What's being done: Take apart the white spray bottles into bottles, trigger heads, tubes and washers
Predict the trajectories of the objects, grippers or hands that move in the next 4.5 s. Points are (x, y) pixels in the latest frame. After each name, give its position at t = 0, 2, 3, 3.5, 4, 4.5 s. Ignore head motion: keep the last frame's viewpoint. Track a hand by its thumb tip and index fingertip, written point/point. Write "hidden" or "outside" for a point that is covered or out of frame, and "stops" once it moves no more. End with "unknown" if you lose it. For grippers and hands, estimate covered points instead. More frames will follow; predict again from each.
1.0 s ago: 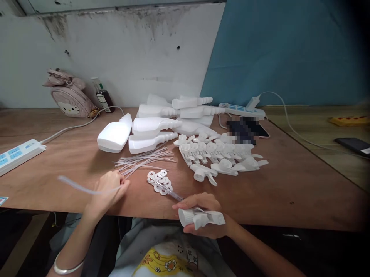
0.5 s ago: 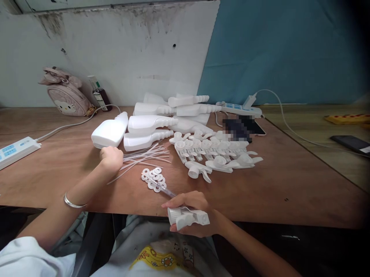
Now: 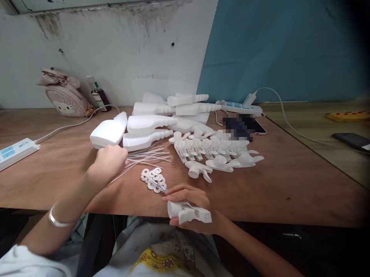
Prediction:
white trigger spray head: (188, 213) (154, 181) (161, 186) stops
clear-handled screwdriver: (160, 187) (180, 213) (188, 219) (199, 195) (200, 190) (200, 196)
right hand: (175, 228)/(170, 201) (192, 224)/(184, 220) (186, 216)/(187, 224) (194, 197)/(205, 198) (196, 192)/(209, 191) (197, 197)/(210, 198)

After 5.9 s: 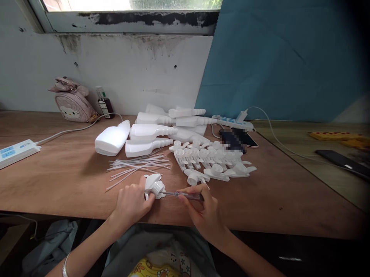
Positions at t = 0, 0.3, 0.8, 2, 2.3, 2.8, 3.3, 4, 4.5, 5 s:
white trigger spray head: (154, 186) (150, 180) hidden (144, 184) (150, 187) (165, 200) (164, 203) (166, 204) stops
clear-handled screwdriver: (183, 195) (180, 197) (182, 202) (174, 179) stops
white ring washer: hidden hidden hidden hidden (168, 194) (174, 190) (168, 200) (168, 201) hidden hidden
right hand: (184, 198)/(188, 196) (181, 202)/(182, 201) (180, 201)/(183, 204) (171, 200)/(160, 190) (170, 198)/(167, 194) (181, 195)/(176, 191) (174, 209)/(171, 203) (171, 209)/(169, 207) (170, 210)/(170, 208) (168, 209)/(168, 200)

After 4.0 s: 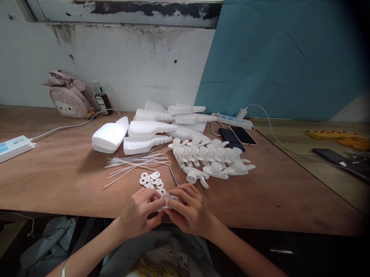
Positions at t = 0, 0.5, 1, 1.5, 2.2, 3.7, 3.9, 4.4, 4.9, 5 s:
translucent dip tube: hidden hidden hidden hidden hidden hidden (138, 164) (123, 147) (120, 151) (120, 152)
left hand: (162, 211)/(166, 206) (162, 212)/(165, 207) (161, 211)/(165, 201) (160, 214)/(166, 203) (160, 209)/(164, 199) (122, 169)/(126, 167) (122, 168)/(124, 168) (148, 185)/(144, 182) (151, 188)/(148, 185) (151, 189)/(149, 185)
right hand: (170, 208)/(168, 205) (169, 208)/(169, 206) (167, 207)/(167, 198) (166, 209)/(169, 207) (165, 205)/(169, 196) (164, 206)/(165, 195) stops

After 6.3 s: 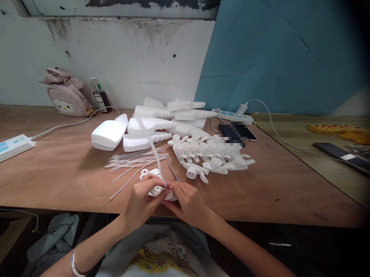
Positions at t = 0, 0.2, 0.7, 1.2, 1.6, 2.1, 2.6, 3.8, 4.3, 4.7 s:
white trigger spray head: (168, 194) (167, 194) (167, 195) (168, 196) (168, 195) (164, 194) (162, 201) (166, 197) stops
translucent dip tube: (154, 149) (162, 147) (190, 160) (107, 173) (117, 160) (175, 167) (248, 226) (244, 171) (243, 179) (260, 204)
left hand: (166, 190)/(168, 188) (166, 189)/(167, 189) (167, 192)/(165, 196) (125, 161)/(124, 155) (109, 142)/(102, 138) (168, 204)/(165, 188) (165, 202)/(169, 192) (168, 200)/(172, 188) stops
right hand: (164, 200)/(165, 190) (163, 200)/(165, 190) (164, 201)/(166, 194) (168, 200)/(166, 193) (168, 200)/(168, 192) (172, 201)/(167, 188) (173, 198)/(168, 197) (177, 190)/(173, 193) (176, 193)/(172, 195) (175, 194)/(170, 197)

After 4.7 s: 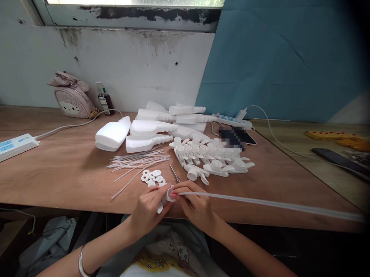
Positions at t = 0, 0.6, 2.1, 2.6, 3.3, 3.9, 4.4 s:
white trigger spray head: (167, 197) (166, 194) (227, 169) (221, 169) (215, 169) (204, 181) (205, 184)
translucent dip tube: (260, 202) (228, 230) (174, 143) (172, 142) (169, 150) hidden hidden
white plastic bottle: (113, 133) (113, 133) hidden (83, 138) (93, 139) (145, 167) (147, 165)
right hand: (177, 193)/(173, 196) (172, 197)/(168, 195) (233, 164)/(227, 165) (229, 164)/(225, 165) (222, 165)/(219, 166) (196, 187)/(203, 173) (195, 191)/(206, 176)

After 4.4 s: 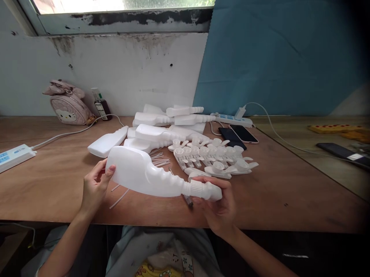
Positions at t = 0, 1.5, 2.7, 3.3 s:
white trigger spray head: (206, 190) (201, 190) (198, 196) (200, 195)
white plastic bottle: (143, 173) (139, 167) (137, 166) (135, 172)
left hand: (114, 167)/(114, 159) (110, 167)/(102, 157) (102, 175)/(83, 157) (85, 172)/(84, 166)
right hand: (196, 198)/(207, 182) (191, 197)/(200, 183) (189, 198)/(191, 187) (188, 198)/(191, 185)

